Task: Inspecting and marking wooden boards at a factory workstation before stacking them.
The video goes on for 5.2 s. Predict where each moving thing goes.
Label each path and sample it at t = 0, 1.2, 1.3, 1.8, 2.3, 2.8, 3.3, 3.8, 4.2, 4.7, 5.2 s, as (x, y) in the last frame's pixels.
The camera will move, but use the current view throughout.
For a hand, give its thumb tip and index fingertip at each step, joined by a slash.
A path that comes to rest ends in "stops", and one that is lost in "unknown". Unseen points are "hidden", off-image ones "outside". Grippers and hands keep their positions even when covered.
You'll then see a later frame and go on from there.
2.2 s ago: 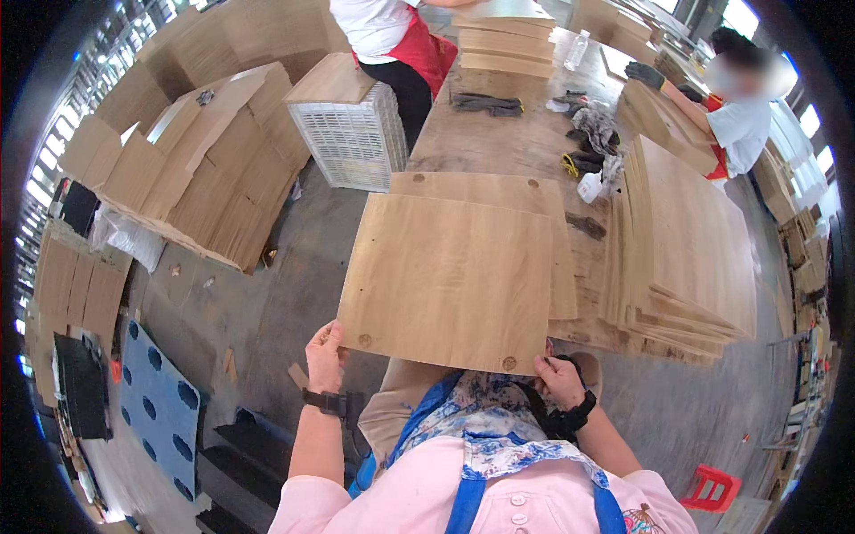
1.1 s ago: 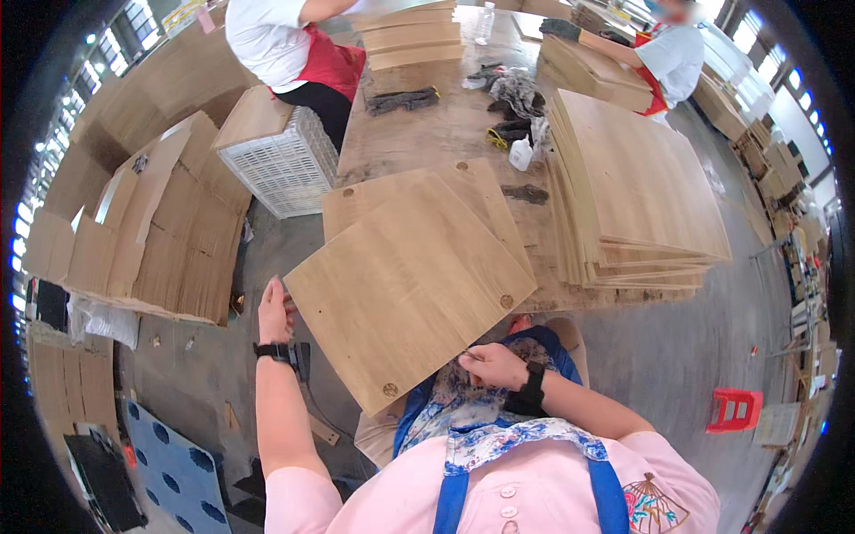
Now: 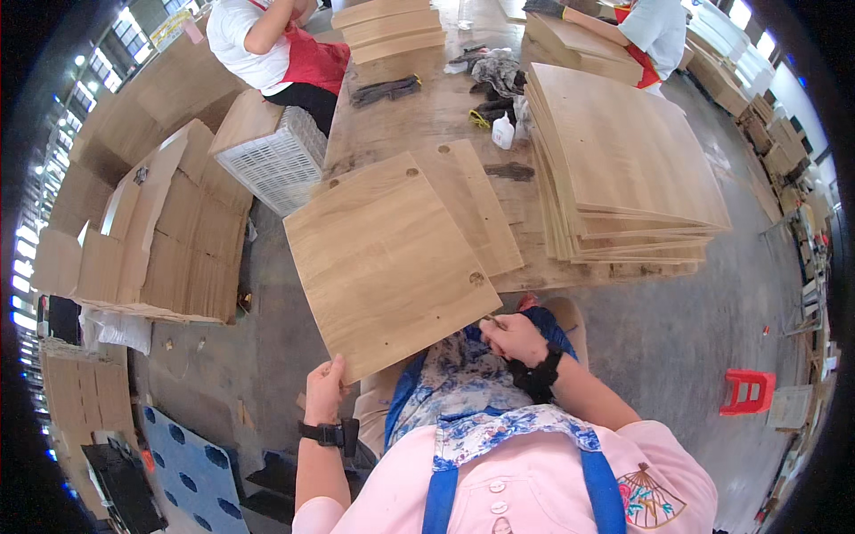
wooden board with drilled holes: (389, 263) (405, 231) (405, 231) (404, 232) (404, 232) (404, 232) (403, 233) (403, 231) (400, 234) (396, 228) (396, 228)
small metal scraper blade: (493, 320) (478, 323) (475, 325) (478, 334) (482, 342) (483, 328) (479, 329) (476, 325) (490, 330) stops
pale touch-up marker: hidden hidden hidden (439, 325) (442, 330) hidden hidden hidden hidden (405, 340) (408, 339)
left hand: (340, 356)/(348, 370) (443, 308)/(454, 321) (442, 307)/(454, 322) (468, 321)/(465, 330) (469, 335)/(465, 334) (468, 316)/(466, 328) (454, 311)/(463, 330) (454, 308)/(462, 327) (453, 320)/(458, 333) (417, 318)/(424, 318) (423, 317)/(428, 320)
right hand: (483, 320)/(490, 339) (481, 332)/(483, 324) (478, 334)/(481, 327) (474, 335)/(481, 332) (476, 347)/(483, 343) (480, 333)/(486, 325) (478, 333)/(487, 333) (476, 330)/(485, 330) (486, 330)/(493, 336) (479, 326)/(483, 327) (477, 335)/(480, 335)

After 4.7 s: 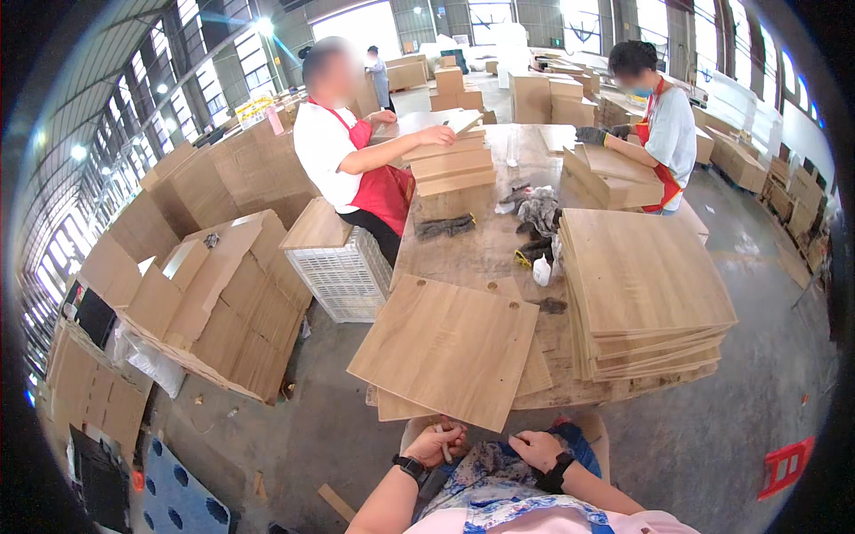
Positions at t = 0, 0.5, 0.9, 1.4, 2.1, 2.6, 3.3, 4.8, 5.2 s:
small metal scraper blade: (520, 441) (516, 446) (515, 449) (514, 450) (515, 453) (513, 456) (511, 457) hidden (509, 459)
right hand: (511, 439)/(515, 441) (508, 447)/(512, 448) (506, 450)/(511, 451) (504, 452)/(511, 454) (504, 456)/(510, 457) stops

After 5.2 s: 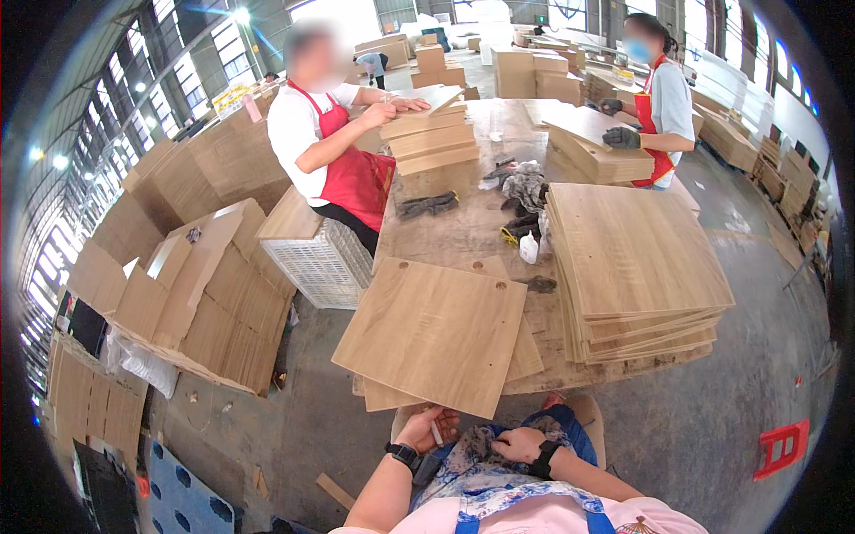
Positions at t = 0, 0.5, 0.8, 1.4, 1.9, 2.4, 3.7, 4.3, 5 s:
small metal scraper blade: (501, 442) hidden hidden hidden hidden hidden (495, 423) stops
right hand: (492, 446)/(499, 443) (488, 449)/(499, 449) (486, 452)/(498, 452) (489, 451)/(502, 452) (491, 451)/(502, 450) (490, 454)/(502, 453) (494, 425)/(501, 428) (492, 429)/(496, 430) (496, 424)/(498, 424)

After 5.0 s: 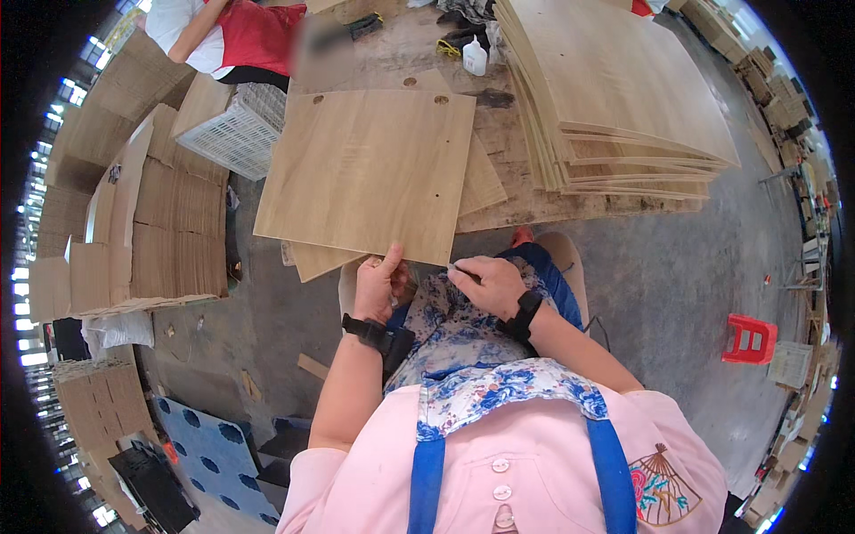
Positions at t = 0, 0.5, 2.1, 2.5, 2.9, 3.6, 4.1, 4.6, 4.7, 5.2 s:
wooden board with drilled holes: (370, 174) (369, 172) (383, 176) (388, 176) (366, 208) (374, 204) (382, 187) stops
small metal scraper blade: (460, 270) (462, 258) (508, 239) (512, 241) (502, 246) (506, 240) (446, 277) (439, 273) (437, 278) (442, 266)
left hand: (397, 243)/(398, 264) (394, 246)/(397, 261) (339, 261)/(350, 273) (287, 237)/(291, 250) (290, 298)/(294, 311) (373, 310)/(378, 326) (393, 287)/(395, 296) stops
right hand: (456, 274)/(459, 272) (460, 271)/(465, 268) (493, 243)/(497, 261) (500, 239)/(508, 262) (492, 247)/(499, 270) (506, 244)/(499, 249) (448, 286)/(449, 273) (440, 281)/(445, 274) (438, 285)/(443, 279) (443, 273)/(450, 272)

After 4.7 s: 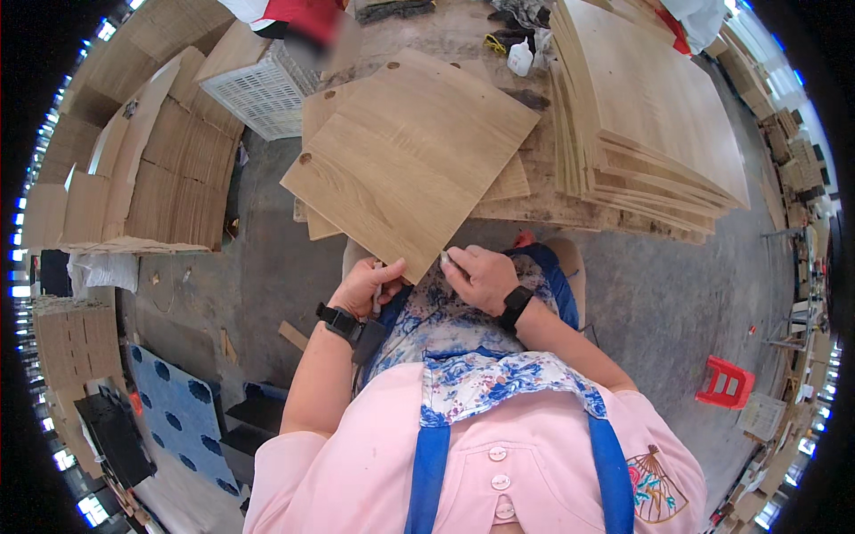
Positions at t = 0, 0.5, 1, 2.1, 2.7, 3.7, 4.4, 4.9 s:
wooden board with drilled holes: (410, 160) (409, 161) (408, 162) (410, 160) (412, 158) (410, 152) (403, 157) (348, 191)
small metal scraper blade: (449, 259) (456, 248) (437, 280) (466, 233) (453, 255) (470, 236) (460, 270) (455, 216)
pale touch-up marker: (378, 288) (378, 289) (376, 290) (375, 288) (374, 291) hidden hidden (318, 322)
left hand: (404, 263)/(403, 271) (402, 262)/(403, 266) (402, 262)/(403, 269) (401, 260)/(402, 265) (399, 262)/(400, 263) (407, 258)/(411, 267) (400, 261)/(406, 277) (291, 287)/(302, 290)
right hand: (449, 266)/(454, 262) (455, 255)/(462, 255) (440, 286)/(448, 285) (462, 237)/(468, 239) (452, 259)/(459, 261) (458, 246)/(449, 214) (455, 276)/(448, 264) (458, 218)/(458, 202)

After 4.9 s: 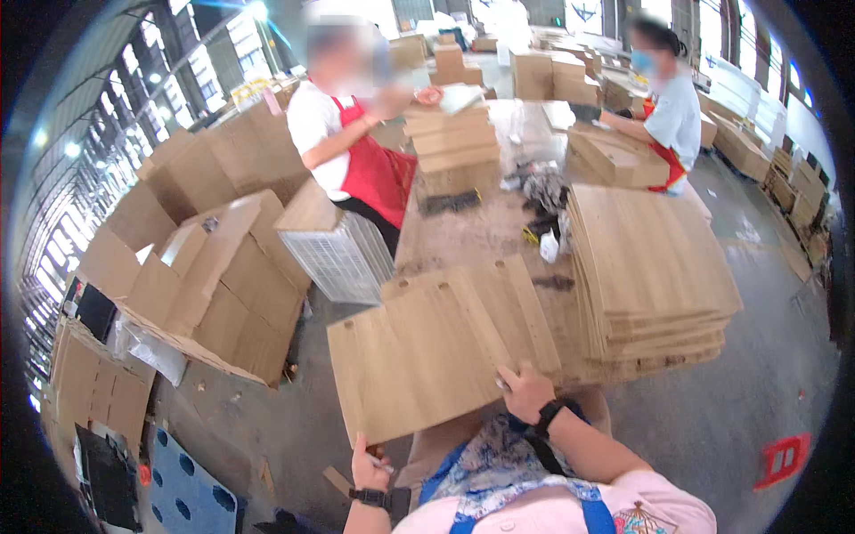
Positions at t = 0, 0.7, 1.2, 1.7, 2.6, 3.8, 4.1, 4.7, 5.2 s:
wooden board with drilled holes: (418, 363) (403, 306) (502, 344) (472, 343) (456, 350) (458, 351) (462, 354) (644, 295) (662, 263)
small metal scraper blade: (504, 384) (476, 418) (609, 385) (577, 366) (586, 379) (560, 396) (567, 398) (714, 378) (730, 348)
pale touch-up marker: (381, 465) hidden hidden hidden (381, 465) (370, 446) (366, 447) (512, 375) hidden
left hand: (361, 433)/(369, 437) (395, 395)/(385, 370) (408, 381)/(399, 384) (381, 410)/(389, 423) (365, 424)/(375, 434) (363, 408)/(371, 411) (351, 410)/(363, 410) (518, 330)/(523, 330) (598, 314)/(586, 290)
right hand: (506, 386)/(505, 374) (464, 415)/(452, 385) (590, 374)/(602, 332) (548, 380)/(542, 349) (574, 376)/(568, 378) (545, 399)/(541, 401) (551, 400)/(541, 392) (732, 348)/(717, 347) (728, 337)/(718, 327)

